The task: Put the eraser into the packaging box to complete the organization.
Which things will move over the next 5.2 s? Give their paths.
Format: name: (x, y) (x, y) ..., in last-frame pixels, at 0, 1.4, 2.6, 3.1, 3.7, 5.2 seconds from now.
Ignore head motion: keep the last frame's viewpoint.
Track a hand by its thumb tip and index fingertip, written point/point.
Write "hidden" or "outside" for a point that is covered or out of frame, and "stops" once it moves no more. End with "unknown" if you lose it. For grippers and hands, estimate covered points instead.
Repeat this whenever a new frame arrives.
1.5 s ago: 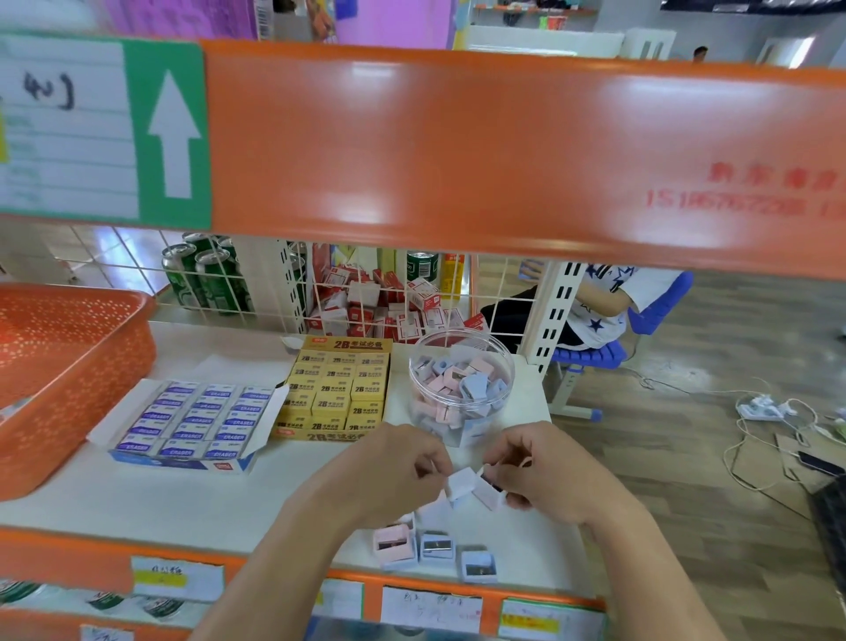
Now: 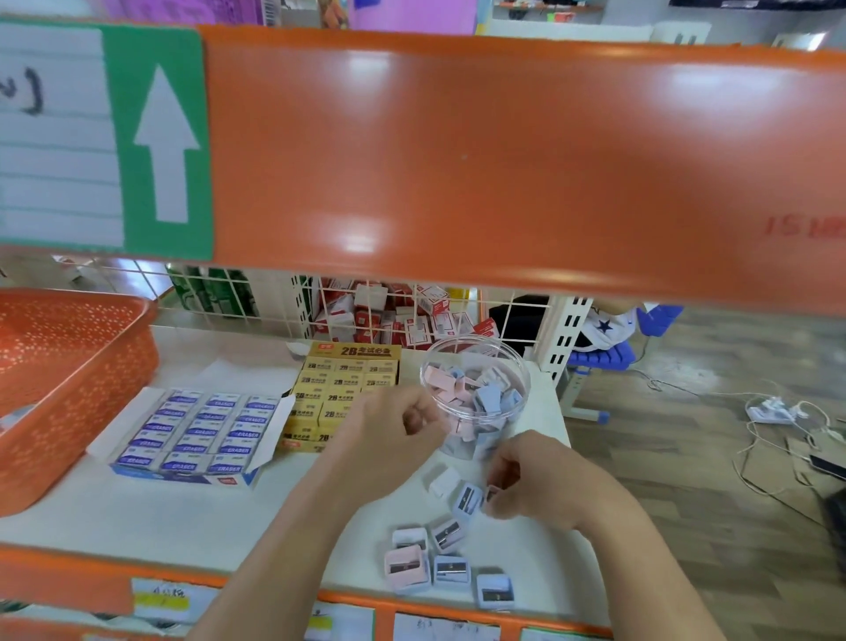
blue pencil sharpener: (496, 591) (496, 591) (496, 591) (496, 591) (496, 591) (480, 519)
pale lilac pencil sharpener: (447, 533) (447, 533) (449, 449) (451, 356) (432, 363) hidden
pale blue pencil sharpener: (467, 500) (467, 500) (498, 468) (504, 364) (499, 376) hidden
pale lilac pencil sharpener: (493, 497) (483, 446) hidden hidden hidden hidden
white pencil sharpener: (444, 482) (446, 425) hidden hidden hidden hidden
left hand: (443, 420)/(435, 434) (450, 421)/(421, 440) (456, 454)/(470, 445) (469, 352)/(463, 342) (462, 362)/(456, 356) (436, 495)/(428, 476)
right hand: (490, 505)/(497, 495) (473, 466)/(484, 475) (490, 472)/(485, 475) (492, 363)/(497, 347) (511, 373)/(508, 382) (479, 506)/(482, 509)

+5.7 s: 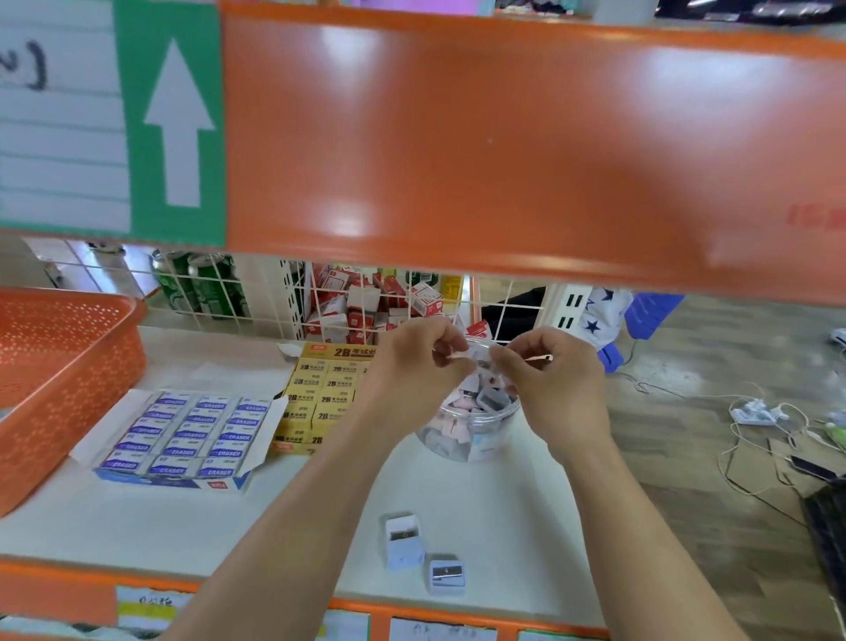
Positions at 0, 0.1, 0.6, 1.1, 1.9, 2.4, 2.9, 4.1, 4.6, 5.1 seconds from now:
blue pencil sharpener: (446, 575) (446, 575) (446, 575) (446, 575) (443, 575) (454, 532) (457, 511) (483, 357) (482, 362) hidden
pale blue pencil sharpener: (403, 549) (403, 549) (403, 549) (403, 549) (403, 549) (403, 549) (419, 525) (462, 365) (434, 363) hidden
left hand: (476, 360)/(466, 350) (476, 363)/(462, 352) (462, 357)/(444, 399) (447, 357)/(419, 350) (440, 515)/(422, 500) (440, 527)/(427, 499) (436, 557)/(439, 515) (459, 380)/(468, 353) (437, 365)/(444, 341) (429, 372)/(439, 361)
right hand: (494, 344)/(504, 356) (492, 341)/(498, 355) (496, 388)/(503, 407) (472, 449)/(491, 469) (441, 572)/(448, 561) (440, 543)/(451, 532) (444, 516)/(459, 515) (494, 346)/(495, 345) (485, 358)/(482, 363) (493, 370)/(495, 387)

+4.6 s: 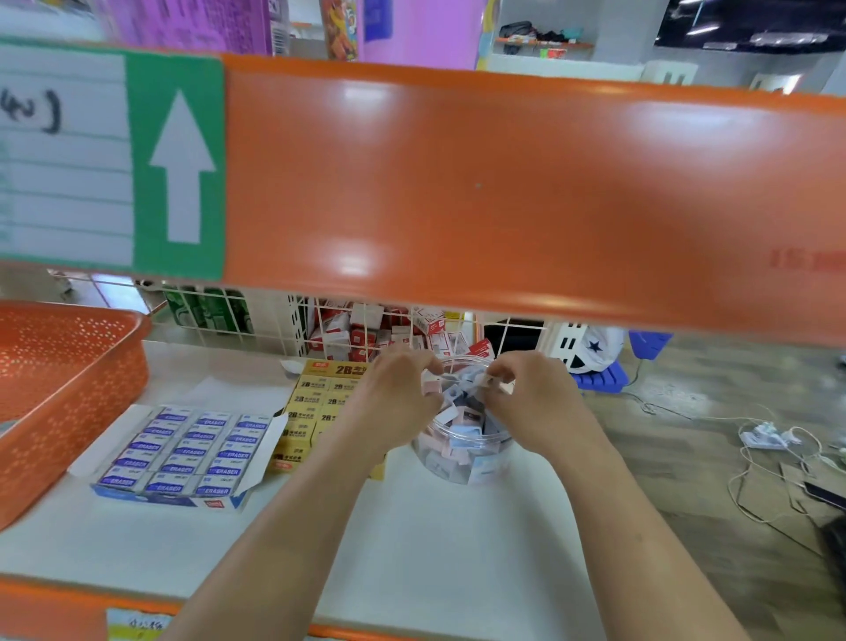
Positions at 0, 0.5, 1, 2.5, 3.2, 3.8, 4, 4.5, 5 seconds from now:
yellow box of 2B erasers: (324, 416) (324, 416) (324, 416) (324, 416) (329, 432) (332, 429) (333, 430) (336, 429) (340, 428)
left hand: (438, 385)/(445, 361) (430, 391)/(440, 381) (429, 380)/(436, 366) (308, 404)/(321, 401) (310, 413)/(298, 413) (334, 464)/(340, 390) (335, 462)/(340, 390) (332, 458)/(337, 399) (329, 461)/(323, 420)
right hand: (487, 378)/(484, 383) (495, 391)/(497, 408) (518, 396)/(509, 374) (406, 460)/(388, 480) (389, 438)/(379, 421) (387, 443)/(387, 415) (381, 443)/(384, 404) (364, 433)/(380, 414) (353, 449)/(385, 422)

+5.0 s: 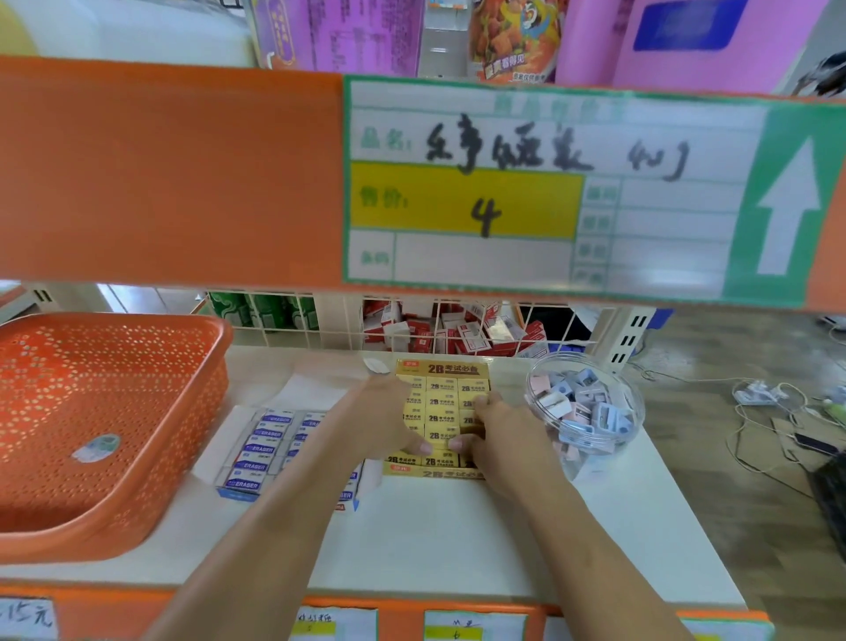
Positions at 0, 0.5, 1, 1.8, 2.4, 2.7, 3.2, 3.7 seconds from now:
open blue and white box of erasers: (291, 457) (291, 457) (291, 457) (308, 458) (319, 411) (323, 411) (311, 412) (311, 412)
left hand: (435, 450)/(416, 411) (468, 406)/(445, 380) (568, 397)/(551, 393) (263, 449)/(267, 441) (269, 406)/(274, 390) (282, 403)/(276, 386) (400, 449)/(398, 433) (396, 471)/(394, 443)
right hand: (452, 437)/(474, 409) (515, 400)/(511, 414) (593, 396)/(583, 401) (350, 464)/(350, 429) (383, 416)/(360, 410) (433, 394)/(423, 374) (485, 448)/(477, 450) (499, 462)/(492, 470)

